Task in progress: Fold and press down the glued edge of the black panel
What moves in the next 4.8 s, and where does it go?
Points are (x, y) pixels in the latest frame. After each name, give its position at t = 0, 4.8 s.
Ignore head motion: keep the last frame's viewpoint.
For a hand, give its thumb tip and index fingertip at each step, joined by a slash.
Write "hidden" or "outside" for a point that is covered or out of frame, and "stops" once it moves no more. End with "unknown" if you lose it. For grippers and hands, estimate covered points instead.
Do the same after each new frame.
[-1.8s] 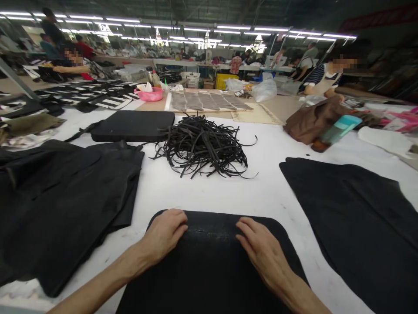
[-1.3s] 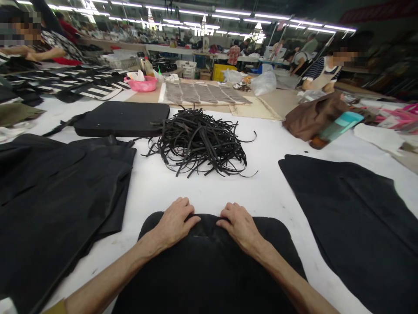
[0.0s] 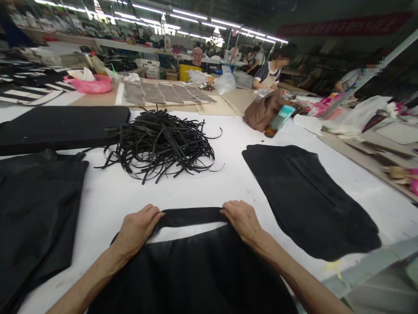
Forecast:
black panel with slit: (193, 266) (161, 267)
left hand: (162, 214)/(159, 221) (107, 233)/(136, 239)

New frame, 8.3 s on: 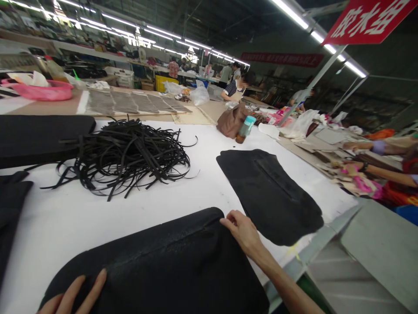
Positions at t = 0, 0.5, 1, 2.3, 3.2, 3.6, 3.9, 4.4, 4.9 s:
black panel with slit: (167, 272) (168, 276) (169, 280) (165, 250) (170, 288) stops
thin black strip: hidden hidden hidden (140, 210) (162, 262) (159, 255) (158, 252) (165, 252) (167, 250)
right hand: (226, 217)/(231, 223) (234, 206)/(236, 212) (219, 225)/(216, 217) (163, 214)/(160, 221) (213, 235)/(216, 242) (212, 229)/(213, 237) (211, 229)/(213, 237) stops

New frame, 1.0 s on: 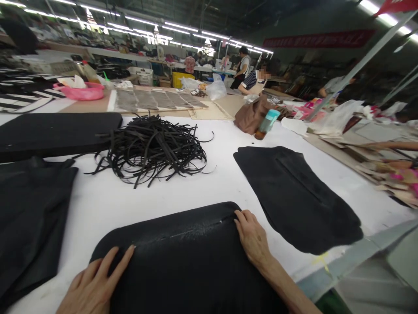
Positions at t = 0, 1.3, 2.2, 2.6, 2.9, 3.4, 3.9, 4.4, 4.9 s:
black panel with slit: (186, 266) (183, 239) (187, 274) stops
thin black strip: hidden (162, 199) (182, 249) (179, 242) (178, 239) (184, 240) stops
left hand: (96, 285)/(129, 250) (143, 234)/(160, 220) (132, 262)/(121, 277) (132, 252)/(121, 273) (133, 251)/(124, 271) (128, 252)/(124, 264) (126, 254)/(125, 263) (125, 255)/(123, 257) (120, 256)/(127, 248)
right hand: (237, 222)/(234, 214) (182, 205)/(179, 211) (231, 232)/(233, 238) (230, 225)/(230, 233) (229, 225)/(231, 233) (226, 225)/(231, 234) (227, 227)/(232, 235) (227, 225)/(233, 232) (236, 222)/(235, 222)

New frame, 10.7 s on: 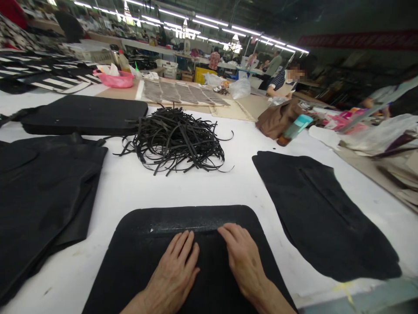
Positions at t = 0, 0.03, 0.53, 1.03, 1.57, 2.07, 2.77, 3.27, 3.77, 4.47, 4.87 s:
black panel with slit: (193, 262) (193, 262) (193, 262) (193, 262) (193, 262) (189, 228) (199, 228) (196, 260) stops
thin black strip: hidden hidden hidden hidden hidden hidden (225, 176) (213, 210) (203, 215) (198, 222) (198, 222)
left hand: (194, 265)/(200, 246) (194, 265)/(200, 246) (180, 256)/(193, 239) (179, 250)/(198, 232) (136, 258)/(160, 241) unknown
right hand: (229, 237)/(217, 230) (229, 240)/(216, 232) (229, 246)/(217, 233) (225, 247)/(211, 231) (248, 249)/(235, 232) (243, 211)/(240, 214) (247, 192)/(241, 195) (240, 220)/(233, 223) (240, 215)/(245, 226) (236, 218)/(241, 227) (234, 217)/(240, 224)

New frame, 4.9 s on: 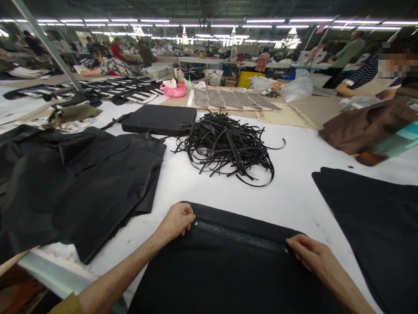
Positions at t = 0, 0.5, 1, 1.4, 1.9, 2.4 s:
left hand: (194, 217)/(193, 221) (193, 218)/(192, 220) (193, 214)/(191, 217) (191, 227)/(205, 222) (195, 234)/(218, 224) (202, 232)/(229, 227)
right hand: (286, 240)/(293, 251) (288, 240)/(294, 251) (290, 242)/(293, 251) (292, 244)/(293, 252) (292, 245)/(293, 252) (296, 246)/(297, 248)

